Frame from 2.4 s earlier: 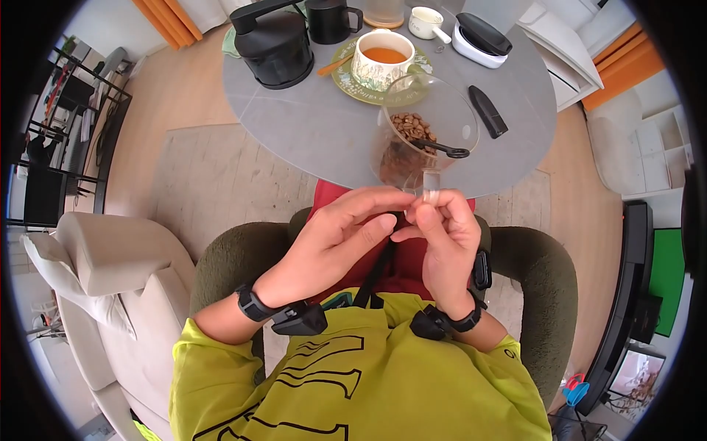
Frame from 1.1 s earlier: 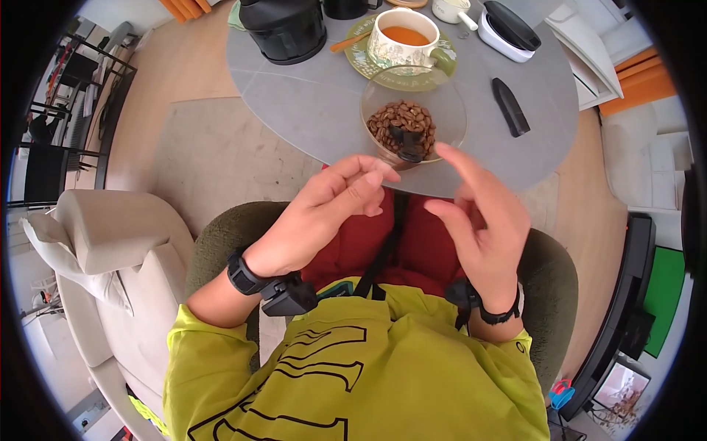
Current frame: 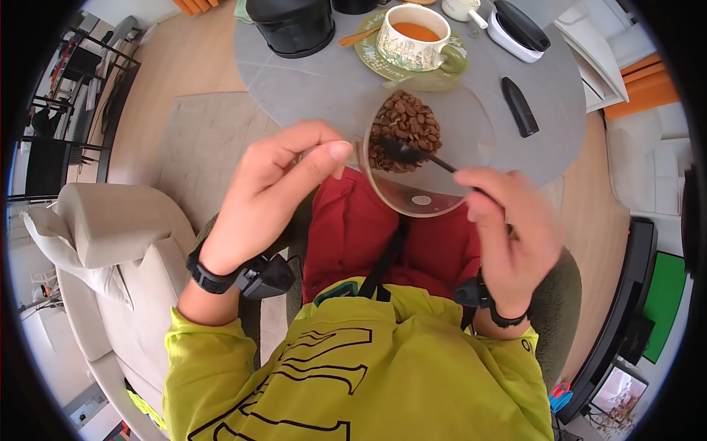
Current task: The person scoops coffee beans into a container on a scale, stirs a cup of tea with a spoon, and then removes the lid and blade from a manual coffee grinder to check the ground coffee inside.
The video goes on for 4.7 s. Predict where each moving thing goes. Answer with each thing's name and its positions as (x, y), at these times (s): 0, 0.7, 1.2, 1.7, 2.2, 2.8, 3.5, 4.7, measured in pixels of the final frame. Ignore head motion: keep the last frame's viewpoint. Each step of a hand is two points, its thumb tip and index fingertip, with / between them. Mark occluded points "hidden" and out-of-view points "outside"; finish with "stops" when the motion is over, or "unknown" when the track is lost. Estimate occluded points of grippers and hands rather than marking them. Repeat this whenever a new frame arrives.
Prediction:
glass mug of coffee beans: (420, 143) (420, 151) (417, 154) (422, 154) (430, 160) (428, 160) (426, 164) (411, 120)
black plastic coffee scoop: (425, 158) (448, 133) (434, 161) (417, 196) (429, 191) (427, 205) (443, 150) (461, 124)
left hand: (340, 149)/(339, 169) (335, 154)/(333, 171) (332, 158)/(335, 167) (332, 155)/(332, 169) (332, 167)/(335, 172) (335, 165)/(336, 172) (338, 168)/(337, 175) (339, 122)/(345, 144)
right hand: (456, 200)/(469, 178) (502, 203)/(510, 183) (486, 239)/(486, 191) (462, 250)/(461, 242) (472, 255)/(476, 244) (478, 269)/(488, 247) (486, 213)/(490, 194) (550, 140)/(528, 133)

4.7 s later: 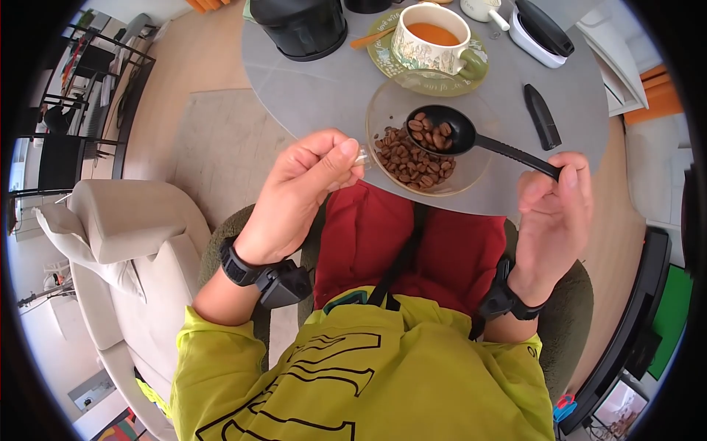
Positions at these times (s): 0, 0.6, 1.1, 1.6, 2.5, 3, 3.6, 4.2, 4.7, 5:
black plastic coffee scoop: (481, 141) (488, 135) (503, 142) (476, 139) (479, 137) (471, 124) stops
left hand: (347, 141)/(354, 164) (352, 139)/(362, 139) (394, 130)/(408, 86) (367, 129)/(399, 110) (383, 145)/(397, 116) (385, 127)/(401, 108) (379, 132)/(395, 109) (367, 92)/(379, 83) (367, 94)/(375, 73) (373, 108)/(378, 76)
right hand: (575, 167)/(553, 157) (581, 158)/(559, 151) (599, 166)/(581, 157) (580, 156)/(561, 146) (576, 149)/(558, 140) (563, 139)/(541, 134) stops

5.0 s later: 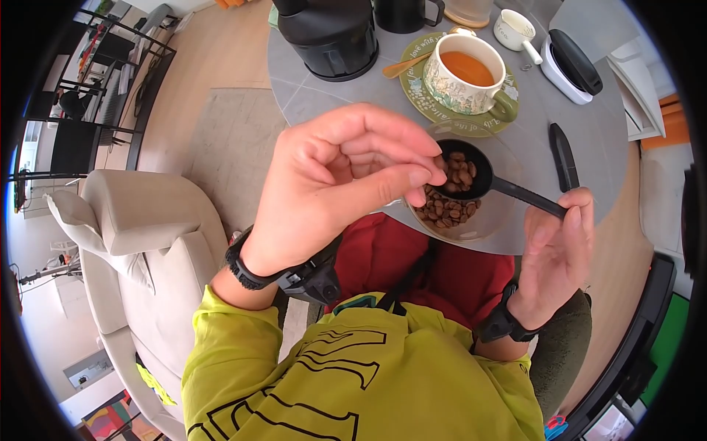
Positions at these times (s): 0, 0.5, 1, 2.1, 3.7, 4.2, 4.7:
black plastic coffee scoop: (497, 184) (493, 186) (483, 191) stops
left hand: (412, 176)/(421, 144) (416, 209)/(441, 165) (419, 219)/(439, 183) (408, 190)/(435, 160) (420, 190)/(429, 154) (422, 193)/(428, 161) (418, 194)/(427, 168)

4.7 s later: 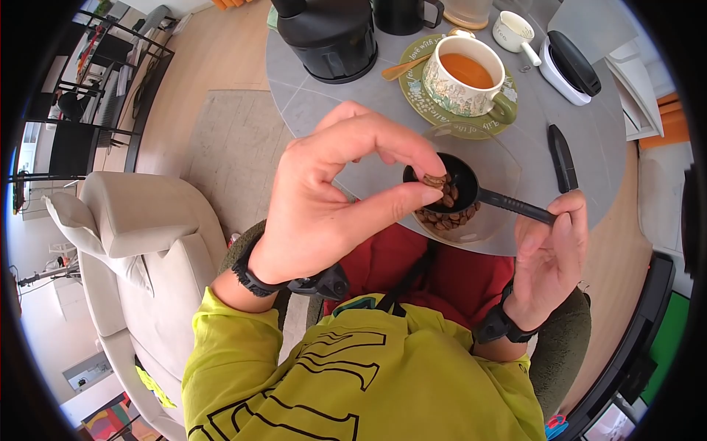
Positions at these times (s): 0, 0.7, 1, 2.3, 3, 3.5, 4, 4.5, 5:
black plastic coffee scoop: (483, 195) (490, 197) (496, 197) (501, 197) (511, 189) (476, 185) (481, 209) (504, 184) (522, 197)
roasted coffee bean: (434, 181) hidden hidden (464, 278) (453, 256) (445, 240) (447, 223) (444, 196) hidden
left hand: (417, 197)/(426, 170) (438, 339)/(427, 342) (393, 397)/(393, 378) (430, 293)/(439, 266) (365, 381)/(358, 375) (423, 259)/(397, 228) (408, 236)/(405, 208) (407, 207)/(412, 186) (428, 204)/(444, 183)
right hand: (569, 212)/(555, 206) (575, 213)/(560, 208) (574, 214)/(559, 210) (578, 221)/(565, 215) (580, 214)/(564, 208) (531, 208)/(532, 195) (513, 209)/(512, 207) (594, 181)/(572, 184) (610, 199)/(587, 198)

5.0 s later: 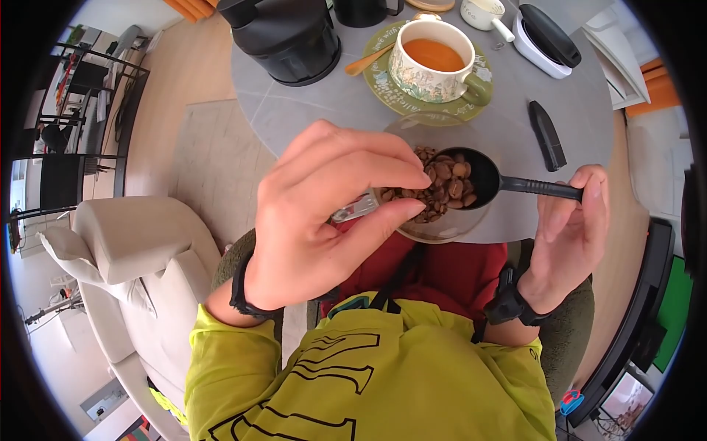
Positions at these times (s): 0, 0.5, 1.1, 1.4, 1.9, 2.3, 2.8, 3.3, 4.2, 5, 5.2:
black plastic coffee scoop: (505, 183) (484, 192) (480, 188) (478, 188) (484, 189) (496, 187) (500, 184) (508, 178) (502, 185) stops
roasted coffee bean: hidden hidden hidden hidden hidden hidden hidden hidden hidden (418, 174) (403, 160)
left hand: (398, 205)/(411, 182) (386, 194)/(417, 164) (393, 204)/(420, 181) (393, 205)/(417, 183) (415, 293)/(420, 298) (371, 365)/(369, 365) (364, 236)/(366, 243) (391, 192)/(407, 171) (392, 191)/(424, 166) (398, 192)/(412, 172) (382, 163)/(404, 151)
right hand: (603, 177)/(577, 178) (592, 185)/(566, 186) (586, 184)/(562, 183) (584, 185)/(561, 183) (584, 186)/(562, 184) (581, 185)/(558, 182) (587, 184)/(565, 181) (601, 188)/(576, 184) (596, 185)/(572, 183) (592, 182)/(570, 180) (589, 181)/(569, 183)

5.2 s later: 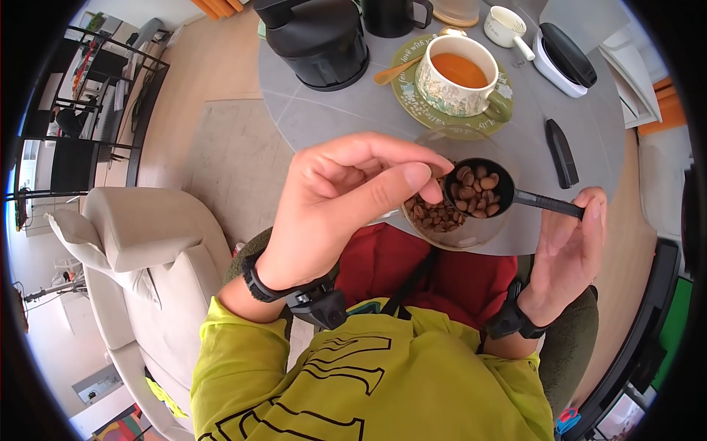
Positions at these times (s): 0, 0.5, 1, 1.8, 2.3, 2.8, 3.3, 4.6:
glass mug of coffee beans: (451, 198) (451, 198) (451, 198) (451, 198) (451, 198) (451, 198) (481, 217) (619, 118)
black plastic coffee scoop: (518, 196) (530, 199) (532, 197) (482, 188) (492, 206) stops
left hand: (417, 172)/(436, 163) (410, 391)/(383, 378) (404, 346)/(396, 347) (400, 177)/(411, 160) (328, 204)/(317, 244) (288, 249)/(290, 287) (333, 274)/(314, 304) (376, 207)/(357, 242)
right hand: (599, 199)/(581, 200) (599, 203)/(581, 202) (599, 200)/(581, 201) (559, 202)/(549, 199) (473, 293)/(498, 244) (356, 290)/(353, 236) (421, 317)/(439, 282) (647, 157)/(652, 163)

